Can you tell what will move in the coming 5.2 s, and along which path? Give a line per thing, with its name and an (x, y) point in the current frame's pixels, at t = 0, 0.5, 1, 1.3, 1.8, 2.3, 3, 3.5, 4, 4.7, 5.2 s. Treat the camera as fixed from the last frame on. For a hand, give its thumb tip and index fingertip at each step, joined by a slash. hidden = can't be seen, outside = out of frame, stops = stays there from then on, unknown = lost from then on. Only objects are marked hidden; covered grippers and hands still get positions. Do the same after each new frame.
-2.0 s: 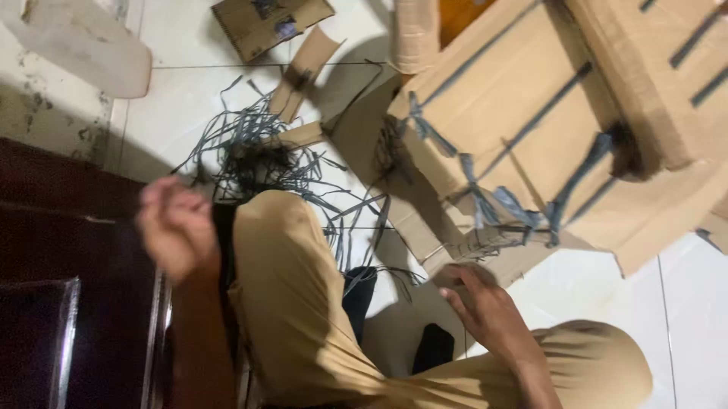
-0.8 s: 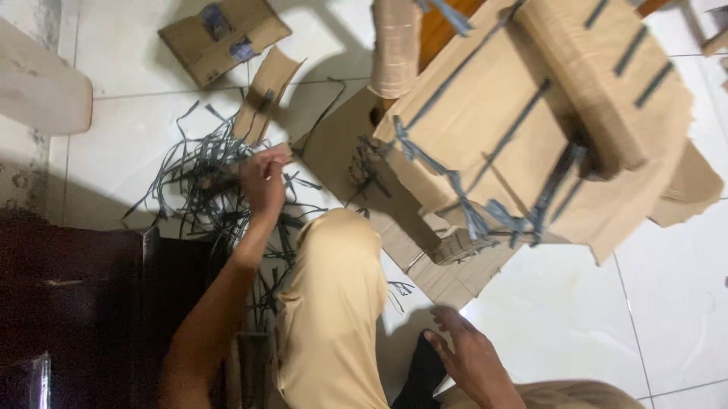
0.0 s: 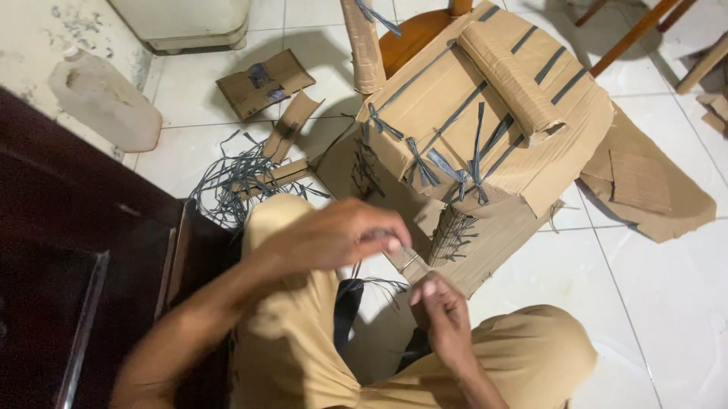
short grey plastic raffia string: (414, 257) (385, 207) (373, 226) (361, 231) (370, 228) (372, 224) (372, 223) (374, 182) (359, 119) (336, 22) (338, 37)
left hand: (392, 241)/(402, 241) (334, 141)/(341, 134) (382, 37)/outside (381, 42)/(368, 19) (377, 44)/(368, 22) (380, 44)/(371, 21) (378, 42)/(369, 20) (384, 42)/(373, 12) (337, 7)/(375, 21) (339, 20)/(342, 17) (333, 49)/(335, 43)
right hand: (425, 285)/(410, 305) (433, 256)/(418, 267) (381, 240)/(371, 244) (368, 240)/(358, 247) (378, 242)/(368, 251) (379, 238)/(369, 246) (379, 238)/(368, 246) (382, 192)/(376, 196) (387, 8)/(381, 15) (402, 52)/(400, 42) (372, 70)/(363, 61)

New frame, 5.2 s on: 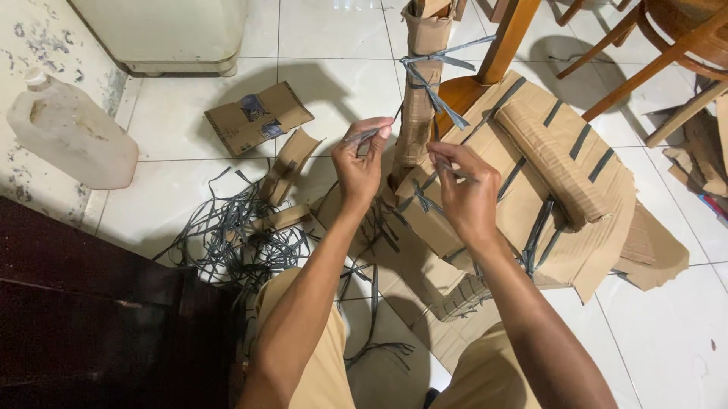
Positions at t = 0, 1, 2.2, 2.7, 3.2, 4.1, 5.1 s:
short grey plastic raffia string: (397, 116) (410, 143) (416, 127) (421, 121) stops
left hand: (387, 126)/(389, 120) (415, 150)/(419, 146) (408, 128)/(408, 127) (385, 118)/(386, 117) (406, 126)/(406, 117) (396, 111)/(393, 103) (407, 125)/(406, 117)
right hand: (435, 155)/(428, 146) (418, 144)/(412, 136) (431, 131)/(424, 132) (459, 124)/(454, 126) (461, 119)/(455, 122) (463, 121)/(454, 127) (468, 121)/(458, 125)

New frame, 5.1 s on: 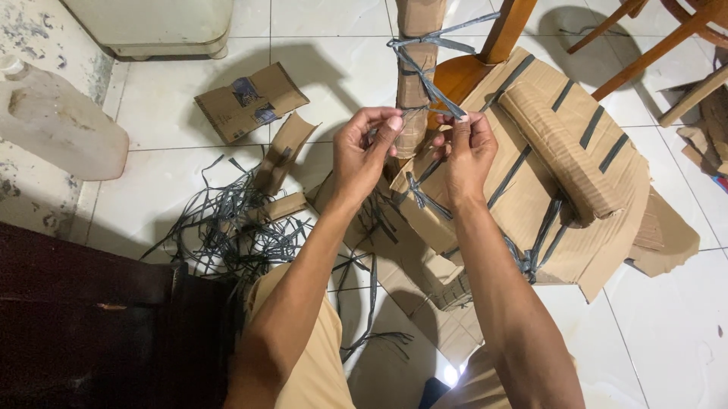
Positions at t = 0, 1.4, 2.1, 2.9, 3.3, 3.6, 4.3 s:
left hand: (397, 120)/(396, 110) (397, 97)/(410, 124) (407, 108)/(419, 123) (411, 117)/(410, 109) (397, 115)/(399, 115) (384, 112)/(386, 107) (396, 125)/(405, 126)
right hand: (466, 112)/(455, 118) (479, 107)/(467, 115) (479, 107)/(467, 114) (423, 118)/(427, 102) (434, 119)/(438, 100) (469, 119)/(476, 111) (417, 118)/(412, 108)

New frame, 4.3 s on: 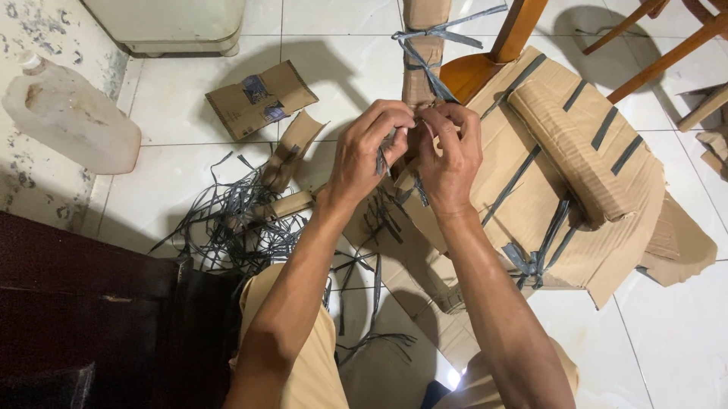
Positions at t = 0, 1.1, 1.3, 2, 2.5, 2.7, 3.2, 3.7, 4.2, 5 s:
short grey plastic raffia string: (416, 109) (414, 94) (416, 118) (419, 123) (393, 119) (391, 124) (393, 122) (407, 144) (410, 136) (416, 117)
left hand: (404, 126)/(412, 127) (372, 106)/(378, 89) (407, 133)/(412, 118) (407, 131)/(414, 123) (372, 131)/(364, 104) (365, 144)/(358, 120) (361, 139)/(364, 138) (411, 161)/(415, 162) (404, 140)/(413, 132) (391, 115)/(400, 116)
right hand: (425, 119)/(420, 109) (450, 123)/(445, 121) (421, 134)/(421, 132) (431, 135)/(422, 129) (421, 129)/(408, 126) (418, 130)/(412, 127) (415, 131)/(413, 127) (417, 141)/(411, 135) (427, 147)/(426, 148) (433, 136)/(429, 134)

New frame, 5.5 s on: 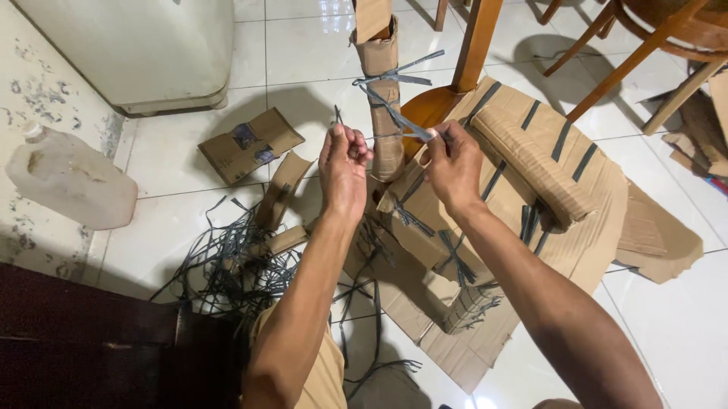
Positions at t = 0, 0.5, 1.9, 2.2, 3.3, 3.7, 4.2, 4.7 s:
left hand: (337, 126)/(352, 137) (382, 148)/(375, 147) (376, 141)/(373, 146) (371, 137)/(364, 125) (377, 145)/(372, 148) (379, 147)/(376, 147) (379, 147)/(378, 148) (380, 138)/(382, 141)
right hand: (431, 132)/(425, 138) (436, 127)/(431, 132) (406, 130)/(392, 139) (408, 130)/(397, 138) (405, 131)/(394, 139) (406, 129)/(395, 137) (407, 136)/(395, 141) (391, 158)/(379, 161)

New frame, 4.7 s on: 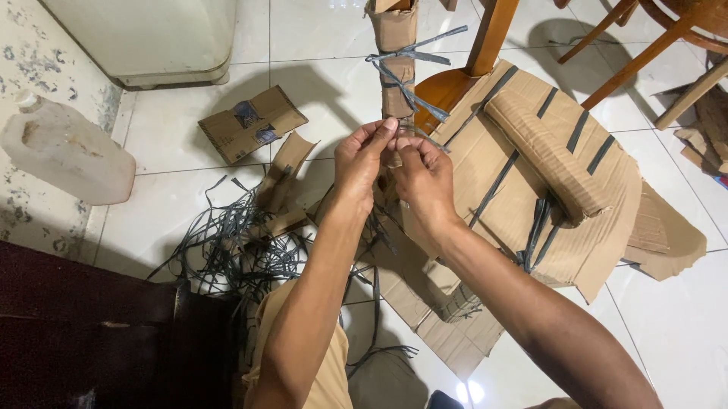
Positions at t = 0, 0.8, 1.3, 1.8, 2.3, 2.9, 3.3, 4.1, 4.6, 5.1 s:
short grey plastic raffia string: (404, 128) (401, 126) (398, 129) (397, 126) (398, 124) (398, 124) (393, 121) (391, 122) (387, 123) (384, 126)
left hand: (392, 123)/(393, 126) (395, 127)/(388, 125) (390, 134)/(382, 129) (392, 134)/(386, 129) (392, 133)/(388, 119) (379, 122)/(383, 120) (366, 125)/(363, 118) unknown
right hand: (403, 145)/(390, 148) (404, 142)/(398, 144) (404, 136)/(404, 137) (406, 130)/(401, 132) (405, 127)/(400, 132) (415, 118)/(412, 120) (445, 127)/(444, 128) (435, 147)/(431, 137) (431, 149)/(416, 152) (388, 189)/(373, 184)

